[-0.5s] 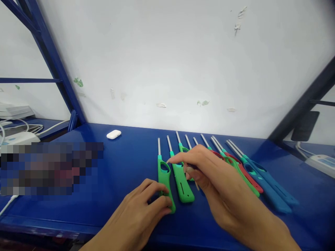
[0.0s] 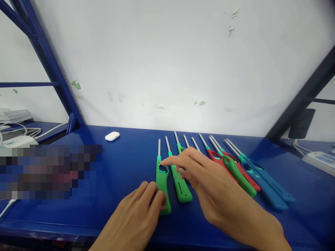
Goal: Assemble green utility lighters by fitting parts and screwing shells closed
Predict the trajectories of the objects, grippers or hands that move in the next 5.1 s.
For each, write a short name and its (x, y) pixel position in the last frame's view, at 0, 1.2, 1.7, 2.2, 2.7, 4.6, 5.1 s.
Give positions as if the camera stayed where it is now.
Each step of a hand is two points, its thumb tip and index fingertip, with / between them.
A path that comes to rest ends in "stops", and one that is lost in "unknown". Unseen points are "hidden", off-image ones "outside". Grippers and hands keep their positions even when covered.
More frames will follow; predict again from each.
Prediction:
green utility lighter: (162, 181) (161, 183) (161, 183) (175, 183) (182, 178) (173, 221) (175, 218)
green utility lighter: (177, 176) (178, 168) (195, 160) (195, 163) stops
green utility lighter: (181, 150) (181, 150) (199, 150) (203, 155) stops
blue utility lighter: (194, 161) (194, 161) (209, 154) (217, 167) stops
red utility lighter: (207, 167) (207, 167) (219, 160) (231, 177) stops
left hand: (150, 203)/(163, 211) (135, 171)/(137, 178) (137, 174)/(141, 176) (179, 229)/(194, 209) (142, 196)/(161, 188) (139, 220)/(156, 216) unknown
right hand: (200, 187)/(159, 166) (181, 179)/(174, 173) (197, 167)/(192, 161) (179, 184)/(186, 192) (188, 185)/(190, 187) (200, 234)/(193, 209) unknown

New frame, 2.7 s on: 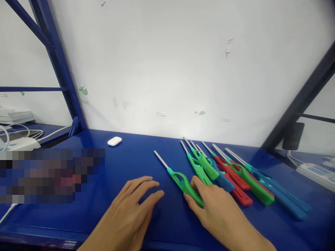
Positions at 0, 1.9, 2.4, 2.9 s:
green utility lighter: (184, 185) (176, 228) (179, 225) (181, 221)
left hand: (146, 202)/(165, 194) (143, 226)/(159, 222) unknown
right hand: (189, 193)/(191, 195) (203, 240)/(195, 216) unknown

